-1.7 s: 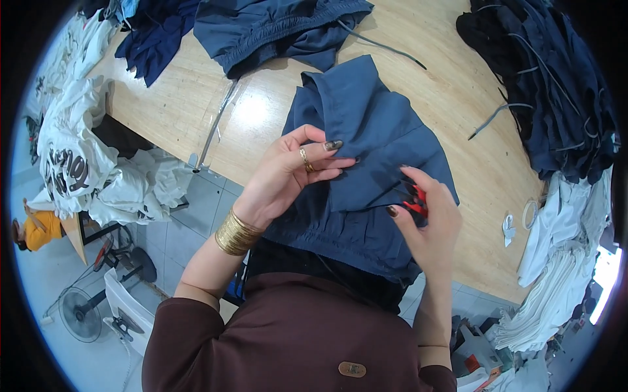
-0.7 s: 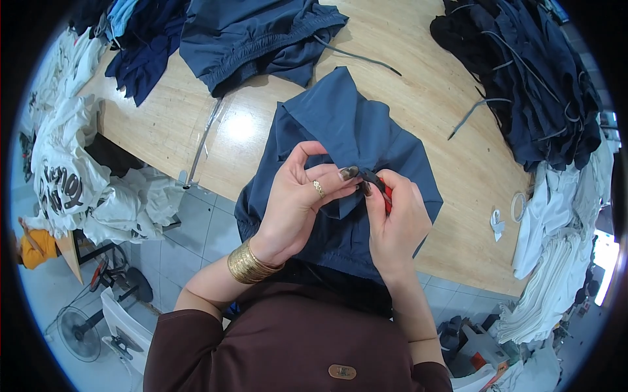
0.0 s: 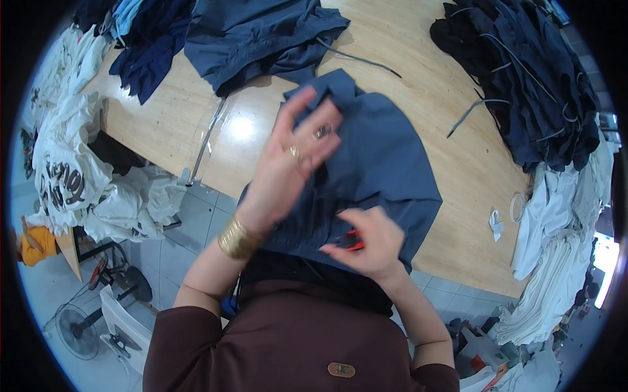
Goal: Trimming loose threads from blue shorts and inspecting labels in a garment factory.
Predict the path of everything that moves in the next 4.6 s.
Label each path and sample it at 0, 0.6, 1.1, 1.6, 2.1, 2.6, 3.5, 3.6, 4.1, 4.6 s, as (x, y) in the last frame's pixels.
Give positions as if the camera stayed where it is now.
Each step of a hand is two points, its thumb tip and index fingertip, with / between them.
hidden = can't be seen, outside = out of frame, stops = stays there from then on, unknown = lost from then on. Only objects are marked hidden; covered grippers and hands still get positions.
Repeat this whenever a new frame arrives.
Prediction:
blue drawstring shorts: (355, 176) (343, 176) (347, 175) (351, 186) (365, 175) (366, 179) (375, 175) (375, 174) (376, 175) (385, 157)
red thread snips: (351, 241) (340, 262) (356, 267) (459, 186) (494, 165) (453, 202) (426, 204) (424, 203) (439, 201) (537, 177)
left hand: (322, 138)/(310, 94) (255, 230)/(264, 213) (272, 242)/(301, 219) (278, 171)/(280, 174) (289, 134)/(292, 136) (335, 163)/(350, 154) (356, 178)/(371, 169) (356, 178)/(371, 169) (358, 182)/(372, 177) (261, 116)/(290, 104)
right hand: (323, 243)/(345, 214) (340, 260)/(337, 244) (353, 272)/(349, 244) (434, 192)/(429, 178) (468, 172)/(461, 155) (428, 180)/(438, 164) (403, 200)/(423, 190) (402, 197)/(421, 190) (412, 189)/(433, 179) (518, 160)/(518, 162)

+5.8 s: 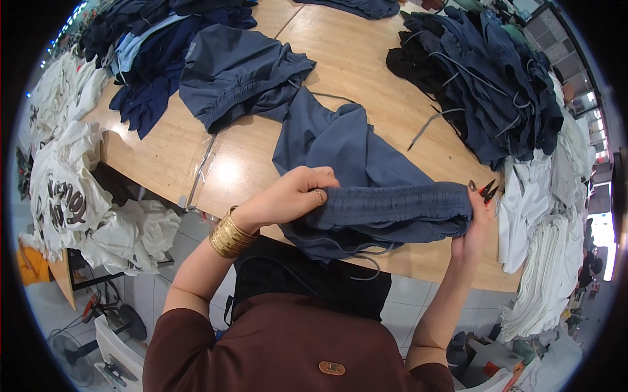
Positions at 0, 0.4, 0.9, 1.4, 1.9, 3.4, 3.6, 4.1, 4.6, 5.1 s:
blue drawstring shorts: (358, 186) (343, 169) (342, 172) (350, 169) (349, 170) (352, 164) (346, 166) stops
red thread snips: (487, 193) (393, 202) (419, 199) (379, 235) (378, 232) (383, 211) (407, 204) (395, 210) (387, 209) (397, 225)
left hand: (320, 200)/(336, 201) (318, 194)/(333, 193) (344, 186)/(346, 190) (345, 191)/(348, 191) (344, 196)/(347, 195) (347, 192)/(352, 195) (345, 187)/(350, 187) (350, 190)/(353, 194) (350, 194)/(353, 195) (353, 194)/(357, 198)
right hand: (474, 186)/(472, 187) (368, 209)/(368, 204) (403, 190)/(407, 182) (372, 214)/(366, 234) (367, 212)/(366, 231) (373, 210)/(372, 215) (396, 198)/(397, 196) (380, 215)/(393, 201) (372, 212)/(386, 201) (367, 204)/(375, 195)

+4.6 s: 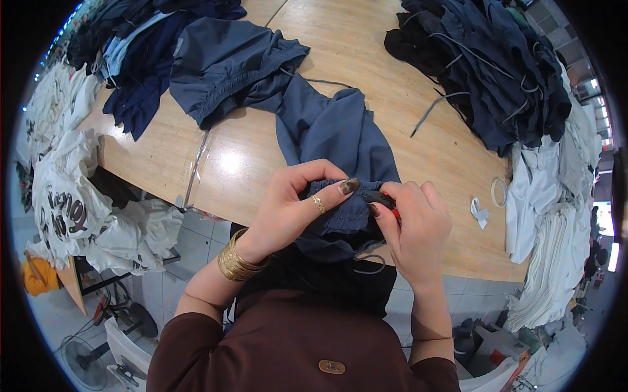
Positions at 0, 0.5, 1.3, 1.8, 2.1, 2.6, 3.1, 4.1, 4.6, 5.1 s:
red thread snips: (387, 203) (398, 221) (406, 205) (402, 224) (404, 240) (400, 212) (397, 212) (426, 195) (399, 212) (399, 212)
right hand: (371, 207)/(385, 195) (364, 198)/(372, 188) (383, 210)/(400, 190) (382, 202)/(387, 195) (381, 229)/(386, 217) (386, 213)/(397, 202) (380, 217)/(393, 200) (402, 190)/(418, 182) (380, 214)/(397, 203) (380, 212)/(397, 205)

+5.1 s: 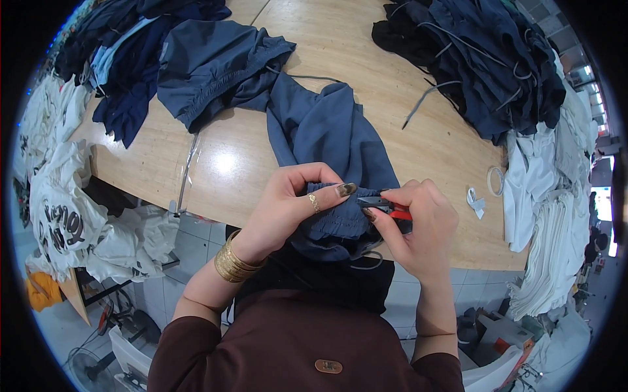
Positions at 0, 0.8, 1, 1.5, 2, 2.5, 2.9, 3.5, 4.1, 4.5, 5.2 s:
red thread snips: (391, 208) (403, 202) (395, 219) (399, 207) (388, 224) (387, 223) (392, 223) (401, 229) (389, 217) (378, 212) (376, 210)
left hand: (340, 191)/(342, 195) (339, 190)/(343, 194) (341, 187)/(345, 191) (335, 179)/(337, 178) (337, 188)/(322, 173) (339, 190)/(319, 176) (339, 185)/(315, 174) (335, 181)/(312, 170) (324, 169)/(304, 167) stops
right hand: (371, 208)/(389, 200) (376, 203)/(396, 191) (361, 211)/(371, 200) (373, 211)/(391, 193) (372, 224)/(385, 210) (370, 223)/(384, 209) (370, 222)/(387, 209) (368, 227)/(385, 208) (364, 219)/(382, 200) (364, 208)/(375, 198) (358, 206)/(372, 191)

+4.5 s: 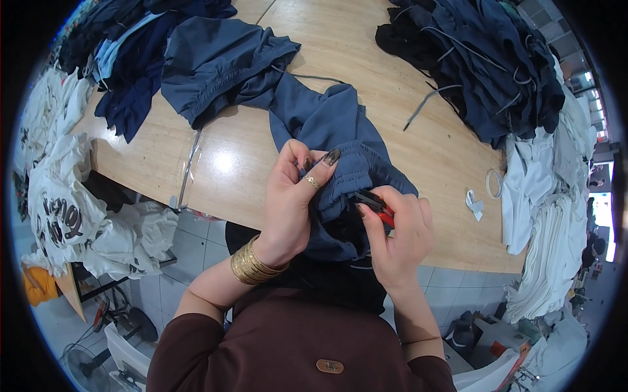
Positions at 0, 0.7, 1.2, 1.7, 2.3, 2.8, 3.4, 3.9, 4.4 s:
blue drawstring shorts: (345, 165) (346, 165) (346, 164) (337, 177) (348, 163) (344, 165) (346, 156) (315, 158) (343, 170)
red thread snips: (381, 209) (379, 207) (380, 204) (409, 195) (496, 189) (493, 191) (430, 189) (422, 174) (503, 209)
left hand: (328, 162)/(308, 164) (330, 161)/(310, 167) (330, 160)/(310, 168) (343, 193)/(336, 167) (226, 138)/(240, 140) (220, 137)/(235, 134) (326, 201)/(346, 149) (325, 179)/(336, 168) (262, 149)/(275, 124)
right hand: (367, 205)/(379, 195) (361, 203)/(375, 188) (364, 198)/(376, 188) (374, 197)/(382, 193) (477, 178)/(469, 173) (475, 181)/(468, 175) (399, 187)/(401, 191) (381, 173)/(391, 134) (468, 187)/(471, 186)

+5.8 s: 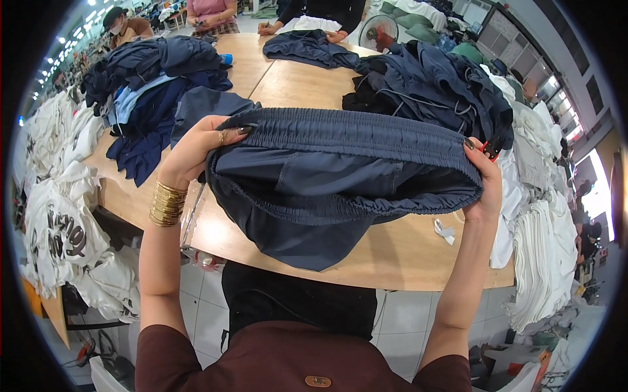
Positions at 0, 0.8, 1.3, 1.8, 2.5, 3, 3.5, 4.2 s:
blue drawstring shorts: (334, 181) (323, 213) (307, 212) (303, 213) (302, 209) (305, 222) (308, 222) (312, 219)
red thread snips: (489, 152) (388, 125) (385, 175) (363, 194) (379, 188) (338, 212) (337, 217) (385, 200)
left hand: (239, 131)/(250, 129) (326, 199)/(343, 144) (306, 180)/(314, 183) (288, 198)/(298, 201) (253, 172)/(272, 172) (267, 206)/(274, 193) (282, 204)/(284, 196) (274, 202)/(283, 195)
right hand: (467, 144)/(466, 141) (363, 132)/(365, 134) (355, 173)/(356, 164) (341, 200)/(339, 187) (353, 203)/(357, 194) (316, 230)/(315, 219) (322, 226)/(328, 215) (369, 200)/(372, 214)

